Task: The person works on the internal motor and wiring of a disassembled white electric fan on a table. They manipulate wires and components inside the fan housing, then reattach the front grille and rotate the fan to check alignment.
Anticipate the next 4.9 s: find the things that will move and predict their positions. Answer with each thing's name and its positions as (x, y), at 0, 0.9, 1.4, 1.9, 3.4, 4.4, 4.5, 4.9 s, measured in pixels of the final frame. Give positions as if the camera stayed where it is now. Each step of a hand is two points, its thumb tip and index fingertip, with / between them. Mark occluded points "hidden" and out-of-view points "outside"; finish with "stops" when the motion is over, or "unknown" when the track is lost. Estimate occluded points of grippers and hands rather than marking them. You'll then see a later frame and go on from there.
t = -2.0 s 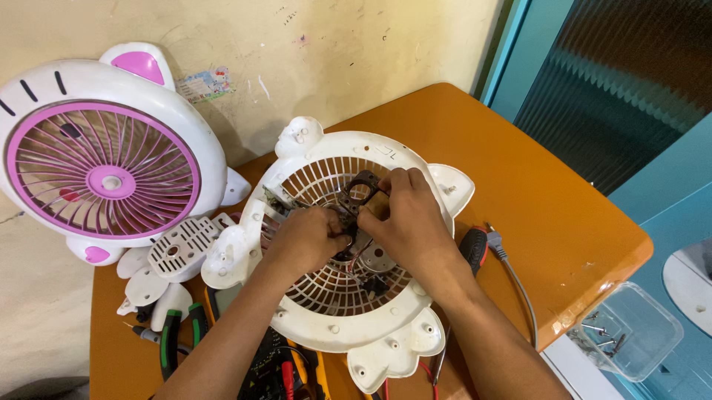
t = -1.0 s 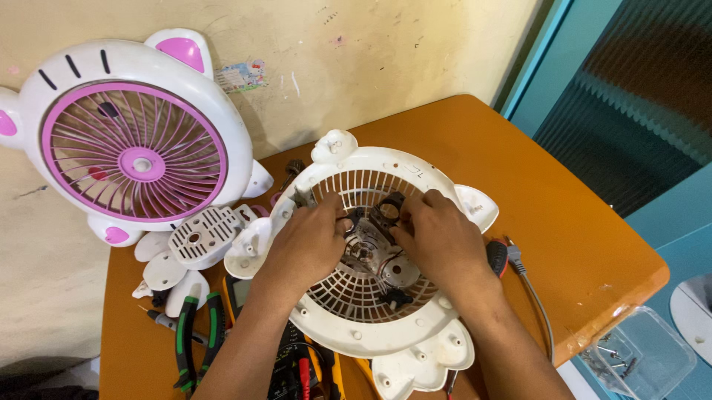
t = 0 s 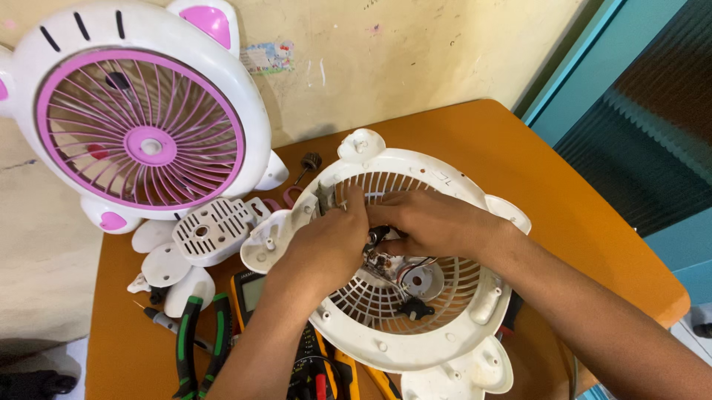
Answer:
small black plastic motor bracket: (376, 234) (361, 228) hidden hidden (367, 238) (372, 243) stops
left hand: (347, 239)/(347, 201) (324, 262)/(336, 237) (332, 267)/(340, 254) (328, 268)/(341, 251) (341, 278)/(343, 245) (338, 256)/(342, 244) stops
right hand: (389, 255)/(367, 228) (389, 251)/(359, 249) (393, 247)/(361, 249) (395, 250)/(366, 253) (381, 234)/(368, 231) (385, 257)/(358, 230) (386, 253)/(363, 239) (381, 257)/(361, 245)

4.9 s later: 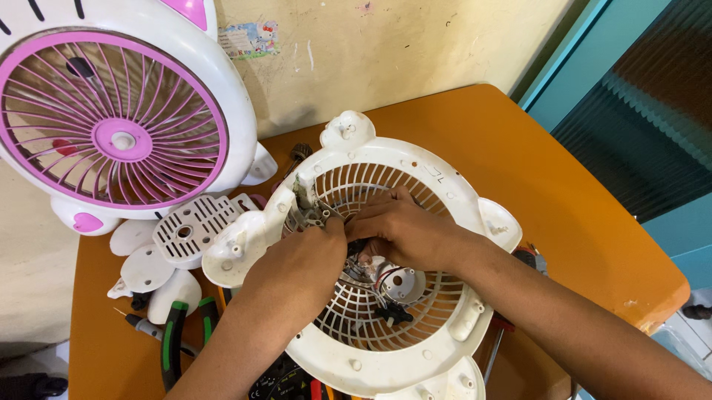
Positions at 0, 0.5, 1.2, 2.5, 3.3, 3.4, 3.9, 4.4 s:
white fan rear housing with grille: (374, 259) (374, 259) (374, 259) (380, 246) (374, 246) stops
small black plastic motor bracket: (356, 246) (357, 245) (357, 244) (358, 231) (348, 234) (348, 235) stops
left hand: (321, 257)/(324, 242) (317, 260)/(321, 249) (321, 269)/(337, 266) (340, 259)/(343, 249) (334, 252)/(357, 221) (335, 256)/(357, 222) (336, 245)/(350, 229) (345, 241)/(356, 223)
right hand: (368, 258)/(346, 246) (376, 254)/(346, 254) (367, 259)/(351, 251) (394, 182)/(381, 170) (461, 185)/(457, 172) (462, 194)/(447, 179) stops

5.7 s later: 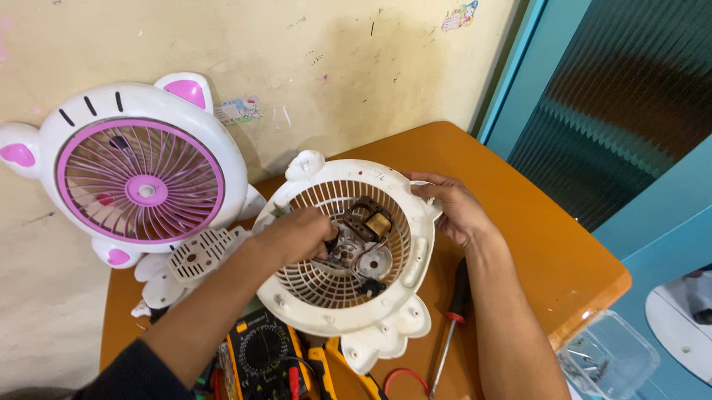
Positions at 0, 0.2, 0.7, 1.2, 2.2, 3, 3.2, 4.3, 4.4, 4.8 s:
white fan rear housing with grille: (344, 247) (346, 246) (342, 243) (341, 246) (354, 265) (354, 273) (345, 275) stops
dark metal motor stator with copper coil: (368, 220) (368, 220) (368, 220) (368, 220) (349, 248) (343, 259) (329, 258) (324, 279) stops
small black plastic motor bracket: (332, 240) (332, 243) (329, 242) (335, 244) (344, 266) (351, 268) (344, 265) (341, 260) stops
left hand: (318, 252)/(322, 247) (322, 256)/(327, 246) (319, 257)/(330, 230) (328, 259)/(335, 232) (340, 280)/(341, 259) (333, 269)/(339, 261) (325, 266)/(333, 260) (320, 266)/(332, 238) (322, 271)/(333, 240) (323, 276)/(336, 244)
right hand: (416, 189)/(405, 177) (416, 188)/(403, 176) (407, 179)/(405, 174) (403, 191)/(405, 173) (371, 258)/(384, 218) (377, 270)/(380, 222) (366, 268)/(371, 217) (349, 295)/(343, 236) stops

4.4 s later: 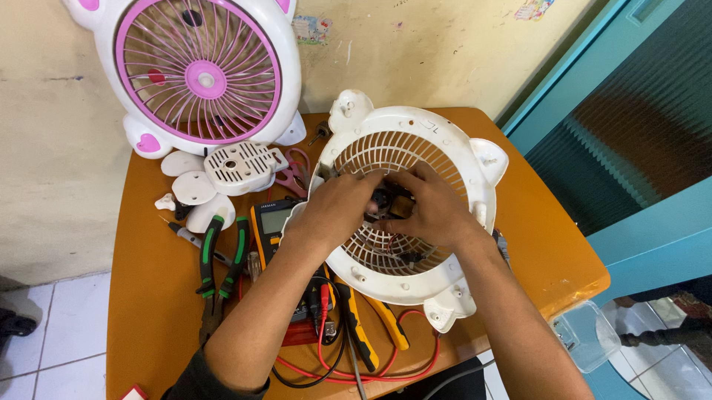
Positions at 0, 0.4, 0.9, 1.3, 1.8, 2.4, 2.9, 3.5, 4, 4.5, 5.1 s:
dark metal motor stator with copper coil: (394, 203) (393, 205) (388, 205) (390, 207) (391, 207) (394, 201) (398, 186) (403, 181) (410, 173) stops
left hand: (361, 203)/(377, 178) (363, 207)/(380, 182) (359, 209)/(378, 177) (356, 204)/(375, 177) (354, 206)/(374, 180) (358, 201)/(371, 179) (361, 212)/(369, 170) (363, 205)/(364, 179) (370, 209)/(372, 198) (378, 218)/(386, 205) (388, 220)/(372, 212)
right hand: (382, 232)/(386, 177) (381, 230)/(386, 178) (382, 234)/(383, 179) (391, 245)/(385, 177) (392, 238)/(396, 186) (398, 230)/(399, 183) (396, 216)/(410, 171) (400, 208)/(418, 166) (402, 198)/(425, 161) stops

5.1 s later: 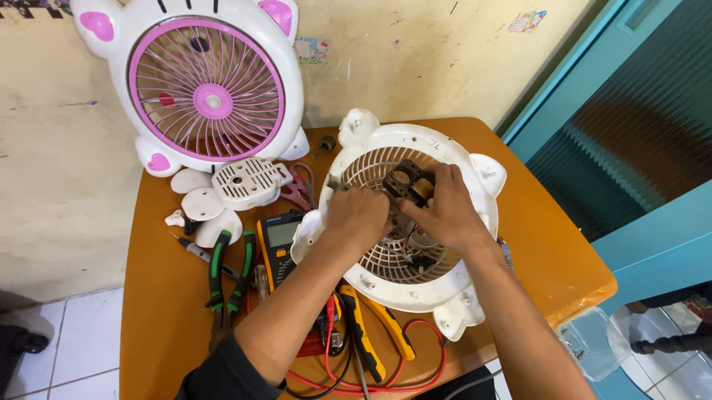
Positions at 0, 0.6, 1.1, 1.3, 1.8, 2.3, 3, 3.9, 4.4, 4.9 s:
dark metal motor stator with copper coil: (409, 183) (407, 185) (406, 182) (407, 182) (405, 181) (397, 198) (390, 213) (389, 215) (390, 215) (411, 180)
left hand: (389, 227)/(374, 220) (386, 226)/(373, 218) (385, 226)/(372, 215) (383, 224)/(370, 208) (385, 224)/(372, 194) (367, 206)/(371, 177) (360, 211)/(372, 184) (361, 217)/(372, 188) (361, 213)/(365, 190) (369, 210)/(365, 187)
right hand: (403, 206)/(425, 173) (402, 209)/(424, 172) (400, 206)/(423, 167) (402, 206)/(421, 169) (403, 209)/(420, 164) (399, 227)/(410, 177) (394, 247)/(392, 190) (403, 222)/(396, 197) (385, 246)/(384, 190) (402, 195)/(422, 165)

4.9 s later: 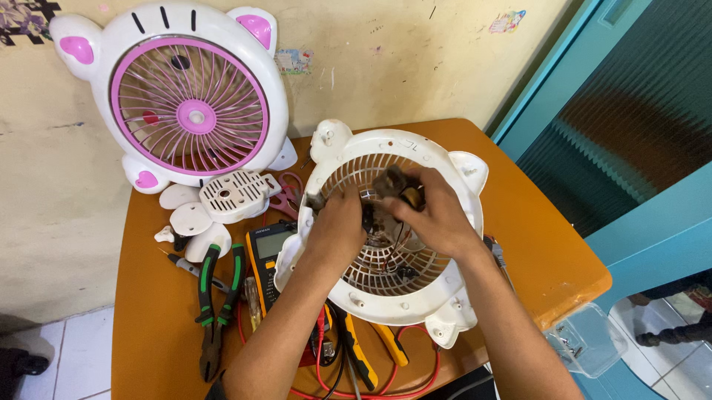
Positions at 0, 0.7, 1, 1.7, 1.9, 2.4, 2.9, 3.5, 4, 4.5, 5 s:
dark metal motor stator with copper coil: (397, 189) (394, 188) (392, 199) (377, 215) (377, 215) (378, 218) (381, 218) (380, 214) (380, 213) (380, 218) (386, 218)
small black plastic motor bracket: (367, 217) (375, 203) (352, 178) (341, 171) (343, 174) (362, 187) (364, 182) (350, 178) (359, 183) (361, 191) (367, 192)
left hand: (358, 220)/(354, 198) (373, 220)/(362, 201) (357, 190)/(347, 166) (343, 175)/(340, 165) (347, 178)/(344, 169) (365, 184)/(362, 180) (367, 185)/(363, 179) (352, 190)/(351, 164) (356, 210)/(359, 172) (356, 224)/(357, 182) (360, 222)/(368, 183)
right hand: (387, 204)/(408, 174) (389, 203)/(404, 179) (386, 221)/(399, 179) (375, 250)/(381, 197) (374, 250)/(381, 195) (377, 251)/(382, 196) (384, 242)/(387, 209) (384, 235)/(390, 203) (381, 237)/(391, 218) (384, 247)/(392, 215) (393, 252)/(398, 226)

